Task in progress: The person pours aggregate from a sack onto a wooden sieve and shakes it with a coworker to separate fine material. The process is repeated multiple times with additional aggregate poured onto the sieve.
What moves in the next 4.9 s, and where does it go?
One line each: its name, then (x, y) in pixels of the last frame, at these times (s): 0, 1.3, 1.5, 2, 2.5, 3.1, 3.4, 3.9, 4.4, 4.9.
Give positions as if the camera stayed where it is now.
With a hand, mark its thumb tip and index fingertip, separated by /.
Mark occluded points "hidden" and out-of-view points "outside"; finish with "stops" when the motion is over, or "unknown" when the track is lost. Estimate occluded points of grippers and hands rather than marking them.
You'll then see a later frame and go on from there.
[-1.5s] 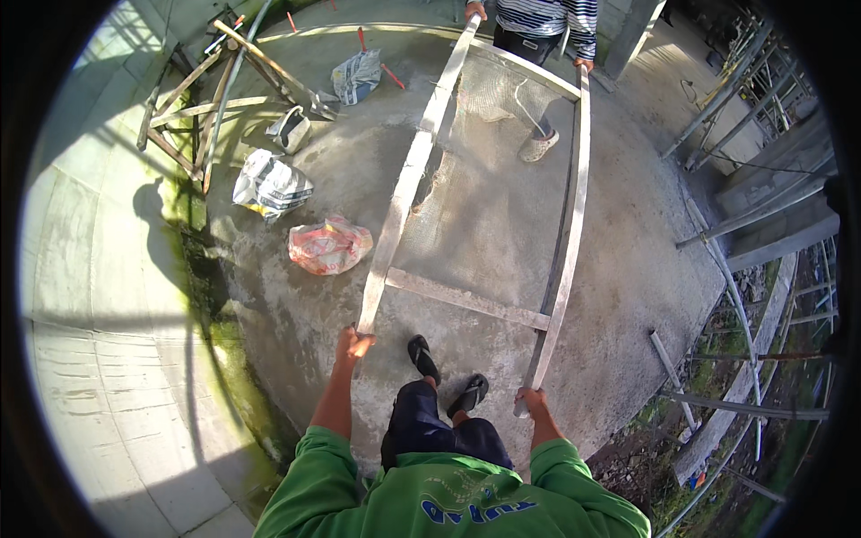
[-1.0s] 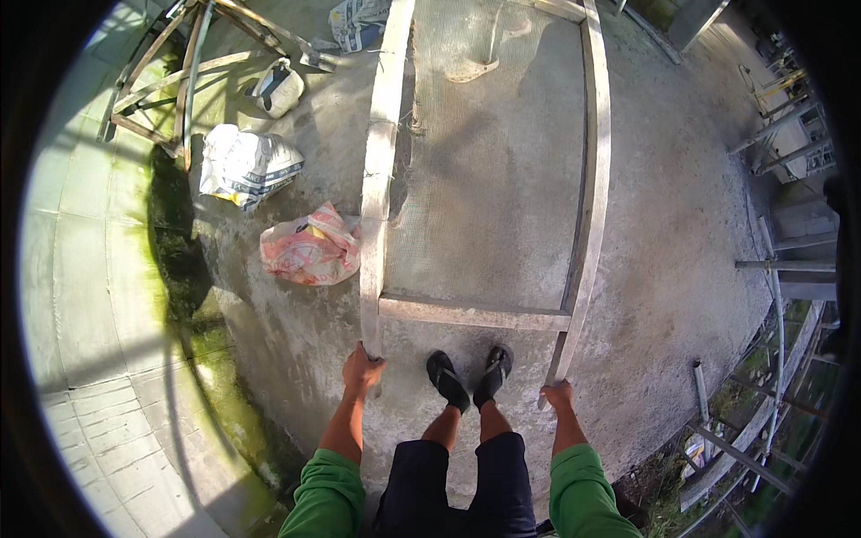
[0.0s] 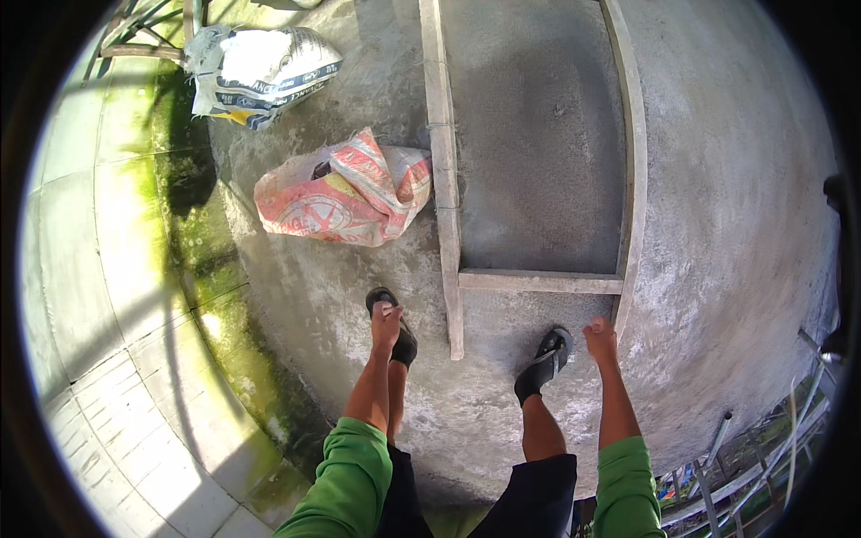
red and white woven sack: (344, 192) (363, 286) (424, 318) (559, 187) (559, 187) (558, 174) (575, 163) (610, 155) (624, 204) (624, 233)
left hand: (398, 307)/(391, 304) (226, 308)/(242, 297) (261, 332)/(272, 334) (460, 116)/(456, 111) (470, 241)/(450, 208) (496, 222)/(489, 210) (491, 207)/(487, 203) (494, 185)/(483, 187) (510, 252)/(499, 255) (501, 263)/(491, 258)
right hand: (585, 328)/(594, 321) (457, 325)/(445, 315) (529, 384)/(519, 386) (658, 220)/(661, 213) (584, 298)/(601, 298) (590, 276)/(598, 284) (633, 263)/(632, 273) (673, 265)/(669, 276) (695, 315)/(692, 319) (679, 380)/(674, 373)

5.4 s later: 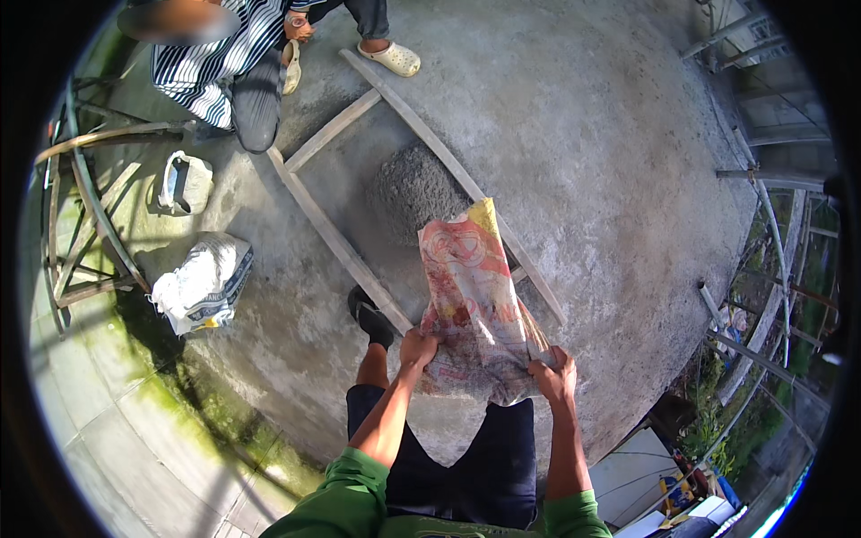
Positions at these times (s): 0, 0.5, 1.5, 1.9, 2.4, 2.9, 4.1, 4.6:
wooden-framed mesh sieve: (396, 213) (396, 213) (396, 213) (396, 213) (396, 213) (396, 213) (412, 219) (402, 213)
red and white woven sack: (474, 307) (450, 298) (459, 322) (392, 398) (337, 384) (330, 367) stops
left hand: (438, 337)/(425, 335) (411, 331)/(402, 319) (411, 331)/(416, 337) (322, 417)/(328, 424) (309, 435)/(314, 434) (334, 430)/(325, 430) (449, 395)/(445, 395) (442, 429)/(440, 431)
right hand: (534, 365)/(544, 358) (466, 367)/(473, 360) (507, 349)/(507, 359) (431, 442)/(430, 446) (390, 418)/(397, 421) (411, 398)/(418, 395) (557, 326)/(559, 319) (569, 349)/(573, 343)

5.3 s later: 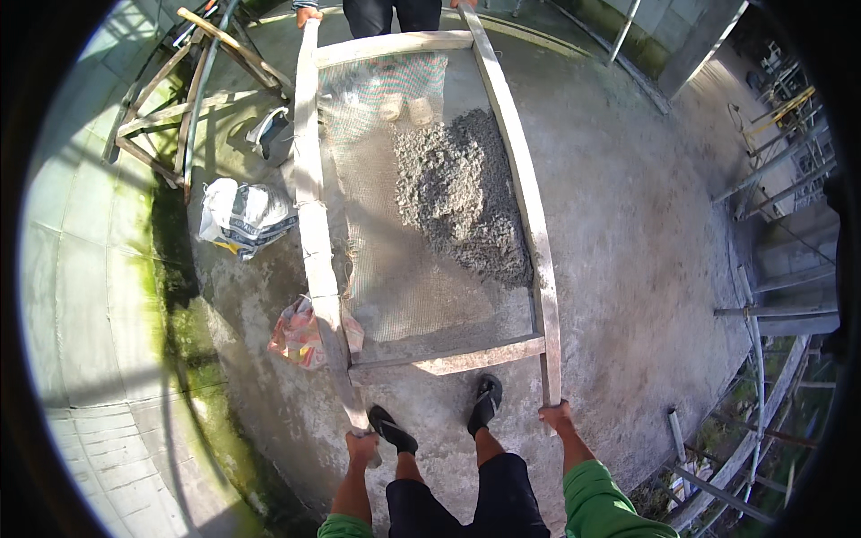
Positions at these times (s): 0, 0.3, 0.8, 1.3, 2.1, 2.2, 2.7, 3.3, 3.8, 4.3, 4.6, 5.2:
wooden-framed mesh sieve: (424, 202) (430, 179) (419, 203) (400, 156) (401, 196) (399, 221) (392, 153) (406, 146) (417, 227) (411, 165) (421, 224) (426, 202)
left hand: (375, 434)/(369, 433) (368, 406)/(365, 408) (364, 443)/(361, 444) (336, 385)/(334, 389) (351, 438)/(349, 441) (364, 469)/(361, 470) (336, 394)/(334, 399) (336, 380)/(336, 386) (377, 479)/(371, 477) (341, 410)/(338, 412) (378, 480)/(371, 478) (361, 453)/(355, 452)
right hand: (541, 411)/(545, 408) (543, 387)/(545, 390) (535, 420)/(542, 416) (531, 357)/(534, 362) (528, 405)/(533, 404) (531, 434)/(537, 431) (539, 362)/(542, 362) (546, 347)/(548, 349) (548, 446)/(554, 440) (547, 373)/(550, 373) (552, 441)/(558, 438) (547, 429)/(555, 427)

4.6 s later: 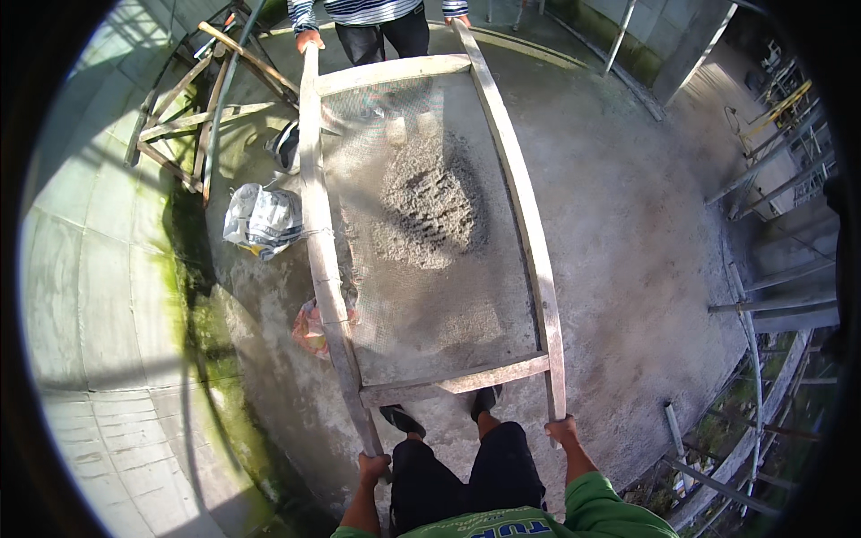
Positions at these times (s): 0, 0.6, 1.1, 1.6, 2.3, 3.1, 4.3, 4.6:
wooden-framed mesh sieve: (426, 226) (429, 207) (380, 132) (419, 226) (430, 232) (436, 237) (435, 149) (425, 240)
left hand: (384, 454)/(378, 453) (370, 427)/(365, 427) (312, 353)/(310, 350) (369, 453)/(366, 452) (391, 470)/(385, 468) (383, 425)/(380, 424) (320, 358)/(321, 358) (418, 312)/(413, 309)
right hand: (544, 422)/(550, 419) (539, 408)/(546, 407) (531, 319)/(532, 325) (536, 418)/(537, 418) (555, 437)/(557, 436) (545, 427)/(547, 421) (578, 342)/(575, 344) (551, 427)/(549, 420)

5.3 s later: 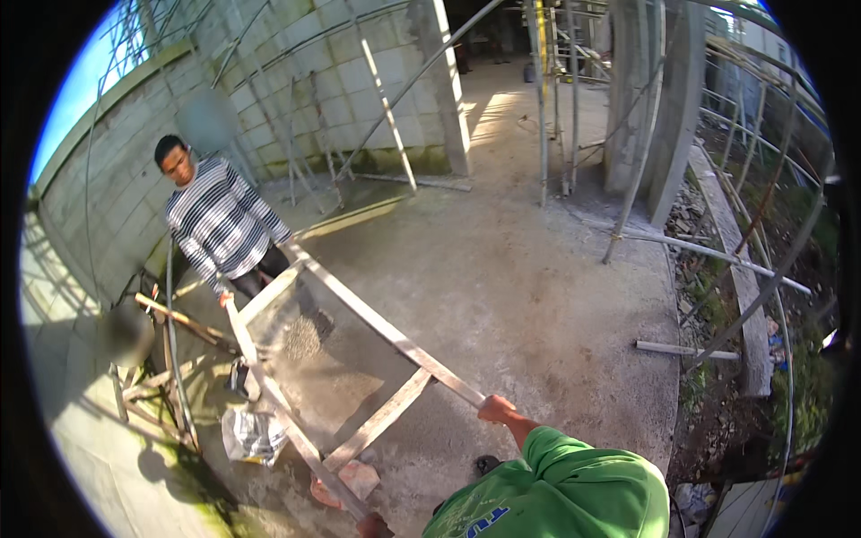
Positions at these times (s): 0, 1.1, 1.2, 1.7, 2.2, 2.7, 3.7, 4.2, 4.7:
wooden-framed mesh sieve: (323, 366) (340, 349) (320, 346) (335, 402) (351, 429) (448, 364) (506, 428) (528, 412) (387, 399)
left hand: (376, 504)/(376, 506) (339, 410)/(339, 410) (335, 426)/(335, 425) outside outside outside outside outside outside/(263, 534)
right hand: (478, 417)/(480, 416) (502, 428)/(502, 427) (476, 422)/(477, 421) (511, 486)/(515, 480) outside unknown

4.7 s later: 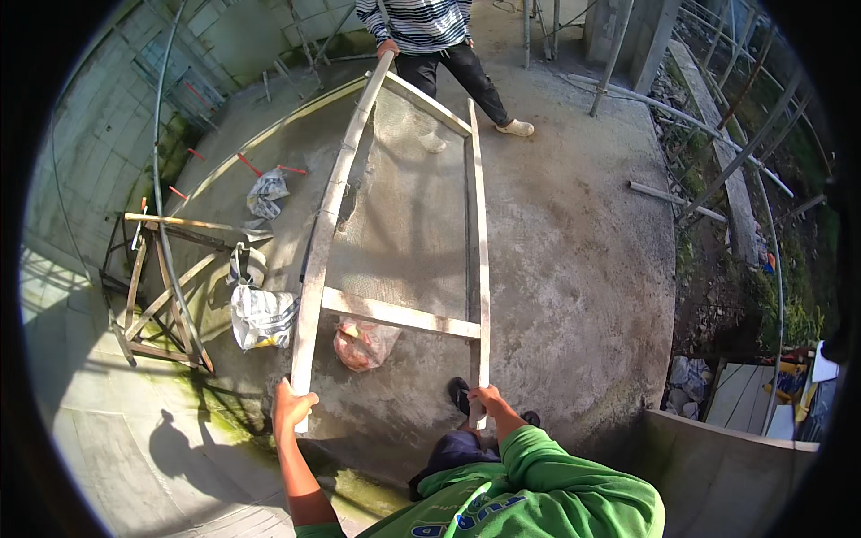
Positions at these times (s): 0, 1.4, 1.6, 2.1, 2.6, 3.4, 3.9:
wooden-framed mesh sieve: (410, 215) (403, 221) (394, 234) (391, 242) stops
red and white woven sack: (365, 340) (365, 340) (365, 340) (365, 340) (365, 340) (358, 324) (387, 266)
left hand: (315, 395)/(302, 388) (452, 348)/(447, 352) (449, 352)/(441, 355) (439, 363)/(436, 369) (352, 357)/(344, 357) (323, 352)/(332, 354) (350, 278)/(354, 278)
right hand: (472, 391)/(472, 390) (529, 268)/(532, 257) (510, 268)/(513, 257) (505, 269)/(506, 263) (380, 310)/(397, 318) (382, 302)/(388, 306) (415, 239)/(420, 244)

